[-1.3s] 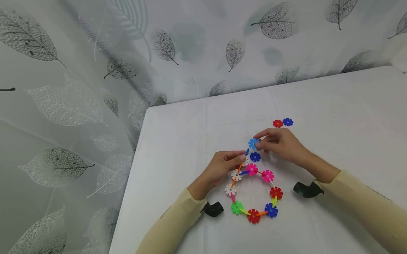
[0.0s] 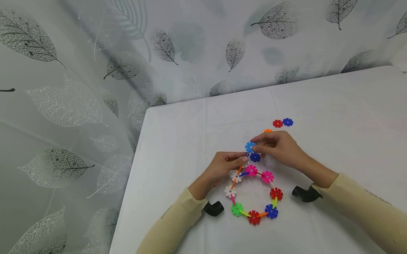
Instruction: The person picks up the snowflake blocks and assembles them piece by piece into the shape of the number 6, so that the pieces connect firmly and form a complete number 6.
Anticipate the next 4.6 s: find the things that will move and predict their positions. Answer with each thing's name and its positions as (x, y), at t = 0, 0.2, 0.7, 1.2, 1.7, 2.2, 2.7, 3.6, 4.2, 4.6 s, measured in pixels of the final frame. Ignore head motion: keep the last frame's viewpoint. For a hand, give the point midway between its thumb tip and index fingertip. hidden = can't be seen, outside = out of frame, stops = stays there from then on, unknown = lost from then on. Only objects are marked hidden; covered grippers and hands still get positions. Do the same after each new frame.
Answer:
right hand: (254, 146) (254, 146) (251, 149) (252, 149) (256, 146) (269, 124) (272, 120) (263, 141) (262, 146) (259, 144)

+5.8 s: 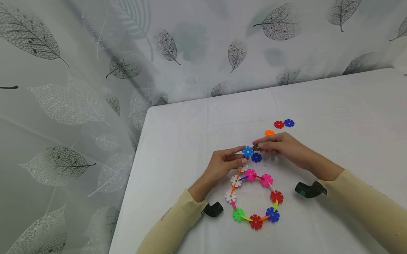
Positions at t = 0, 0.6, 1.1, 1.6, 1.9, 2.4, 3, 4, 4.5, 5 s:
light blue snowflake block: (248, 152) (248, 151) (248, 152) (246, 154) (246, 155) (246, 153) (244, 152) (242, 152) stops
brown snowflake block: (256, 147) (256, 149) (255, 150) (253, 151) (253, 152) (253, 149) (252, 147) (247, 147) stops
dark blue snowflake block: (256, 157) (256, 157) (256, 157) (256, 157) (256, 157) (256, 157) (256, 157) (256, 157) (255, 162) (255, 148)
right hand: (259, 145) (258, 147) (257, 147) (255, 149) (254, 149) (258, 139) (269, 129) (259, 158) (258, 161) (257, 148)

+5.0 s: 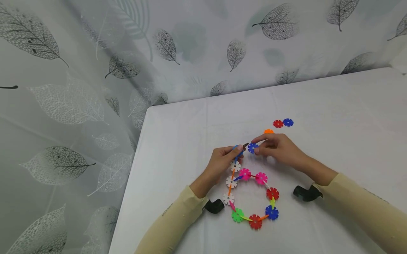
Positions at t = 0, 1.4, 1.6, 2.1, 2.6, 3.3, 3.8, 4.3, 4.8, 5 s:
right hand: (255, 148) (255, 142) (255, 143) (253, 146) (253, 146) (255, 146) (267, 129) (274, 118) (273, 128) (273, 131)

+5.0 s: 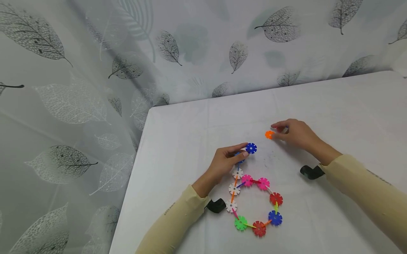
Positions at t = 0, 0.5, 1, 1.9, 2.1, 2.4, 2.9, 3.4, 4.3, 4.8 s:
orange snowflake block: (270, 135) (270, 136) (267, 145) (261, 150) (262, 149) (261, 149) (260, 150) (259, 154) stops
right hand: (274, 133) (273, 137) (271, 145) (266, 153) (266, 153) (263, 152) (265, 149) (264, 153) (262, 152) (266, 145)

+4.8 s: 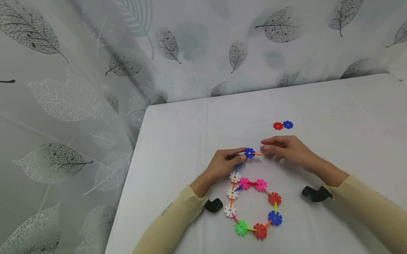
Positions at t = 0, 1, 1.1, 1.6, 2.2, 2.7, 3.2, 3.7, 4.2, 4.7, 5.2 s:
red snowflake block: (278, 126) (278, 126) (278, 126) (277, 132) (273, 150) (268, 159) (266, 156) (263, 156) stops
right hand: (265, 145) (281, 123) (281, 123) (281, 129) (274, 150) (271, 157) (270, 154) (268, 155) (267, 156) stops

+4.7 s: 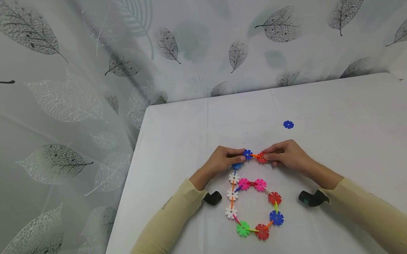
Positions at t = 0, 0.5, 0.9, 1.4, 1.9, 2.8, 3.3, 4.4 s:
dark blue snowflake block: (289, 124) (289, 124) (289, 124) (289, 124) (289, 124) (288, 126) (284, 136) (272, 156)
right hand: (266, 156) (265, 155) (269, 141) (291, 108) (299, 111) (291, 126) (287, 136) (276, 160)

